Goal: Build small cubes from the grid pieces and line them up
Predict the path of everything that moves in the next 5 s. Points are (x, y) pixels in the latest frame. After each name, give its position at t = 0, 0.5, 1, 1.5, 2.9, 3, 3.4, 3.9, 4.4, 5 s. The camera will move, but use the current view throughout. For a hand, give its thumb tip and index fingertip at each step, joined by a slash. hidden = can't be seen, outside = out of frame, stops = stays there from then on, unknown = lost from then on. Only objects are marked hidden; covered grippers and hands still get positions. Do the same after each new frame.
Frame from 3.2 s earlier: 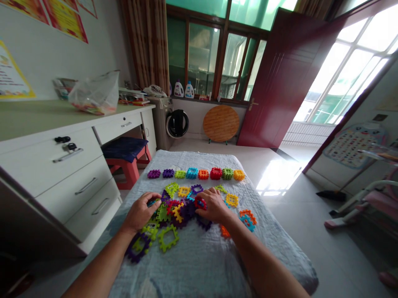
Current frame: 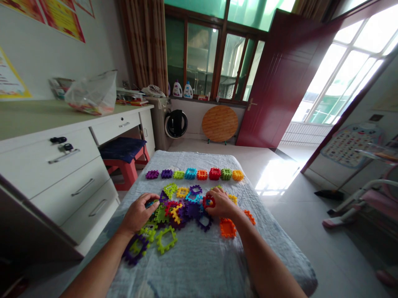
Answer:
red square grid piece: (208, 202) (209, 202) (207, 201) (208, 201) (220, 167) (219, 167) (215, 168) stops
right hand: (207, 210)/(207, 200) (208, 212)/(208, 199) (209, 211)/(207, 199) (210, 211)/(208, 197) (218, 174)/(220, 167) (219, 173)/(220, 166) (217, 174)/(216, 167) (216, 179)/(215, 170) (220, 175)/(221, 163) (230, 200)/(229, 194)

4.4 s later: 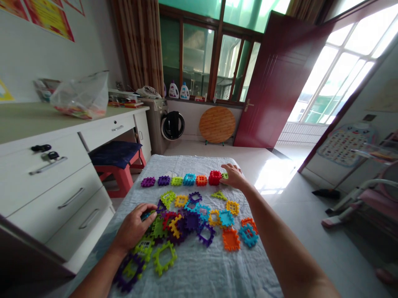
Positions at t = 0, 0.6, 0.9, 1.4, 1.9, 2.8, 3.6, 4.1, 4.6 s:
yellow square grid piece: (232, 207) (231, 204) (229, 203) hidden hidden hidden (226, 214) (224, 212) (229, 202)
right hand: (221, 181)/(221, 167) (232, 208)/(230, 201) (225, 205)/(224, 197) (221, 206)/(216, 202) (220, 216)/(219, 217) (214, 222)/(213, 219) (233, 198)/(231, 198) (222, 218)/(221, 211) (233, 193)/(233, 192)

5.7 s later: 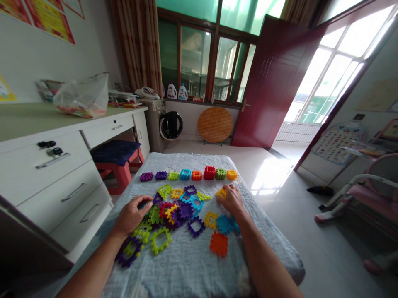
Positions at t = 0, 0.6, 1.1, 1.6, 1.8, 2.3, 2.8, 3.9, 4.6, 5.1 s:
yellow square grid piece: (221, 194) (221, 194) (222, 192) (233, 170) stops
lime green square grid piece: (165, 191) (165, 191) (165, 191) (165, 191) (165, 191) (165, 191) (165, 191) (164, 193) (180, 196) (191, 189)
left hand: (152, 203)/(152, 200) (152, 203)/(152, 200) (152, 202)/(152, 200) (152, 203)/(152, 200) (152, 203)/(152, 200) (152, 203)/(152, 200) (152, 202)/(153, 200) (149, 200)/(153, 199) (145, 199)/(148, 198) (149, 209)/(153, 198)
right hand: (219, 196)/(222, 190) (219, 196)/(223, 185) (221, 194)/(225, 183) (231, 170)/(237, 166) (229, 171)/(235, 167) (235, 167)/(238, 167) (199, 197)/(199, 186) (170, 195)/(163, 189) (178, 203)/(179, 193) (189, 191)/(186, 187)

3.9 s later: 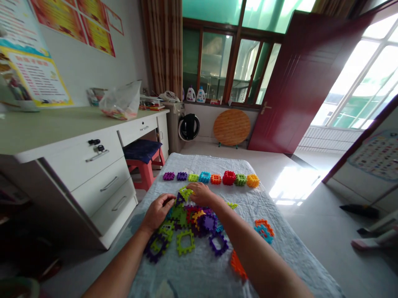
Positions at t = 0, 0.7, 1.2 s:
lime green square grid piece: (185, 194) (200, 198) (211, 193)
left hand: (174, 199)/(177, 199) (170, 198)/(172, 197) (173, 208)/(176, 198)
right hand: (192, 196)/(185, 190) (199, 205)/(199, 195) (211, 195)/(208, 191)

